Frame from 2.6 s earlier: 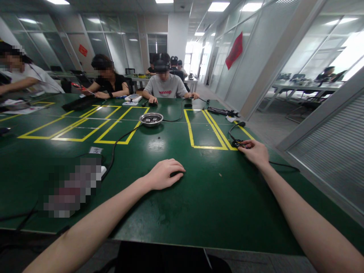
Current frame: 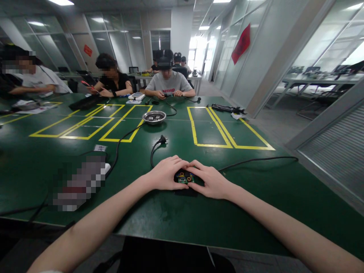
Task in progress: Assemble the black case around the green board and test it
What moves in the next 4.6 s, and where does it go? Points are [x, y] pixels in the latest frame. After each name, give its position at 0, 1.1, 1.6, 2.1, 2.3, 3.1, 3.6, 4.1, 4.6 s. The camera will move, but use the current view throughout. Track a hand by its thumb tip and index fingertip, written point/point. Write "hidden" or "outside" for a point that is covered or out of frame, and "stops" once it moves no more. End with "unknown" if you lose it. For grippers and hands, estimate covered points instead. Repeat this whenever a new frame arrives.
green circuit board with black power cord: [183, 179] [185, 175] [184, 172] [184, 168] [185, 167] [184, 175] [185, 176] [184, 172] [184, 172]
black plastic case lid: [183, 171] [185, 165] [184, 160] stops
black plastic case base: [185, 191] [187, 187] [187, 189] [185, 178] stops
left hand: [188, 188]/[189, 170] [184, 186]/[181, 173] [186, 189]/[187, 162] [183, 174]/[186, 164] [179, 169]/[178, 164] [177, 176]/[173, 177] [176, 176]/[171, 179] [175, 169]/[174, 172] [176, 162]/[175, 160]
right hand: [189, 183]/[182, 171] [195, 173]/[195, 176] [193, 170]/[193, 173] [193, 167]/[191, 169] [193, 166]/[191, 169] [194, 175]/[193, 178] [193, 182]/[195, 180] [192, 171]/[193, 171] [192, 165]/[191, 159]

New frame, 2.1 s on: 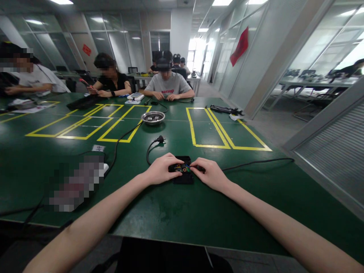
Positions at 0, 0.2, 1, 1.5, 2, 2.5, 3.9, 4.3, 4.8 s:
green circuit board with black power cord: [183, 168] [184, 168] [183, 175] [183, 176] [183, 172] [183, 173] hidden hidden hidden
black plastic case lid: [183, 159] [183, 159] [183, 159] [183, 159] [183, 159] [183, 161] [184, 171] stops
left hand: [181, 175]/[184, 164] [177, 169]/[177, 164] [175, 176]/[172, 177] [175, 176]/[169, 179] [173, 169]/[173, 173] [174, 162]/[173, 160] [177, 170]/[174, 167] [183, 175]/[174, 171] [186, 183]/[172, 176]
right hand: [191, 167]/[190, 170] [191, 166]/[190, 169] [192, 175]/[192, 178] [191, 182]/[193, 180] [191, 171]/[192, 171] [190, 166]/[190, 159] [190, 177]/[197, 175] [188, 178]/[189, 173] [188, 179]/[189, 175]

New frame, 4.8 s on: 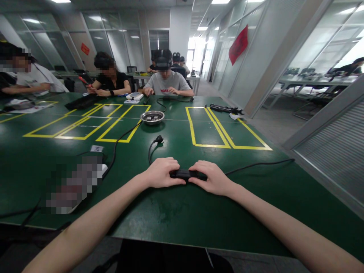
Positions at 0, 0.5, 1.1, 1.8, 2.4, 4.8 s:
black plastic case lid: [184, 173] [186, 174] [188, 175] [189, 174] [187, 172] [248, 139]
black plastic case base: [184, 177] [187, 178] [190, 181] [189, 179] [187, 177] [247, 142]
left hand: [186, 184]/[172, 177] [188, 183]/[182, 176] [190, 183]/[191, 168] [190, 183]/[191, 170] [189, 182]/[187, 167] [185, 178]/[187, 175]
right hand: [188, 179]/[189, 175] [189, 178]/[196, 179] [190, 172]/[200, 179] [195, 178]/[188, 172] [192, 177]/[193, 174] [242, 140]/[249, 139]

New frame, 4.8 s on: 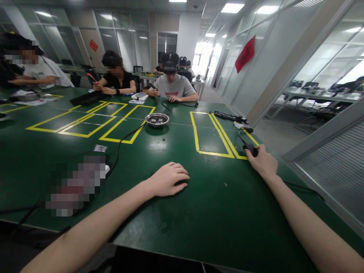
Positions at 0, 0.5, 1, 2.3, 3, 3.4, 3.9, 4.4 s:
green circuit board with black power cord: hidden hidden [249, 154] [246, 153] [189, 196] [194, 187] [187, 184] [185, 180]
black plastic case lid: [251, 149] [248, 149] hidden hidden hidden [190, 176] [188, 170] [188, 170]
black plastic case base: [250, 153] [246, 152] hidden [240, 153] [188, 216] [189, 190] stops
left hand: [187, 185]/[189, 182] [187, 186]/[189, 184] [186, 185]/[189, 184] [186, 185]/[189, 183] [190, 212]/[184, 194] [188, 201]/[186, 184] [189, 190]/[189, 179] [176, 180]/[175, 181]
right hand: [245, 150]/[253, 150] [249, 151]/[250, 150] [254, 149]/[256, 149] [237, 155]/[244, 158] [193, 204]/[192, 191] [197, 192]/[199, 189] [190, 190]/[188, 176] [193, 186]/[186, 174]

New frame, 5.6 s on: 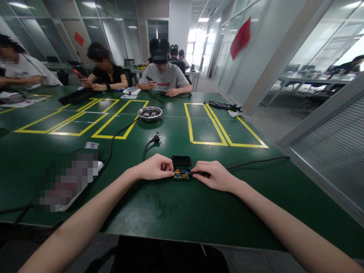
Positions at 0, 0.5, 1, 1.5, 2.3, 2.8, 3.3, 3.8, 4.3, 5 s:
black plastic case lid: [181, 161] [181, 161] [181, 161] [182, 162] [181, 162] [182, 162] [181, 162] [181, 163] [182, 171] [182, 174]
left hand: [175, 175]/[170, 176] [175, 173]/[169, 174] [174, 171]/[169, 173] [173, 163]/[171, 162] [173, 162]/[169, 162] [172, 162]/[169, 163] [172, 163]/[169, 162] [169, 163]/[168, 163] [175, 170]/[172, 169] [185, 186]/[169, 176]
right hand: [193, 175]/[191, 176] [193, 174]/[192, 177] [193, 165]/[188, 160] [191, 164]/[190, 164] [190, 160]/[191, 162] [190, 161]/[191, 163] [191, 161]/[191, 163] [191, 157]/[192, 165] [189, 169]/[191, 170] [186, 179]/[187, 176]

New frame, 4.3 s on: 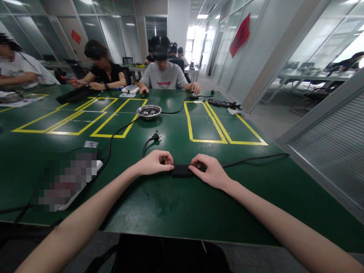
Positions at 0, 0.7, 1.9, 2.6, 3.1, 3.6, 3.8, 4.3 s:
black plastic case lid: [182, 169] [182, 172] [187, 173] [189, 175] [192, 177] [190, 178] [194, 181] [188, 174]
black plastic case base: [182, 176] [183, 176] [187, 178] [189, 180] [191, 181] [189, 182] [193, 186] [188, 180]
left hand: [175, 169]/[172, 168] [185, 184]/[169, 175] [180, 180]/[183, 171] [190, 189]/[180, 176] [199, 189]/[184, 175] [197, 188]/[185, 172] [198, 188]/[187, 174] [187, 183]/[190, 161]
right hand: [189, 167]/[191, 168] [185, 178]/[187, 174] [186, 169]/[192, 175] [185, 181]/[196, 180] [181, 182]/[191, 180] [187, 176]/[185, 178] [190, 171]/[188, 185] [188, 169]/[191, 178]

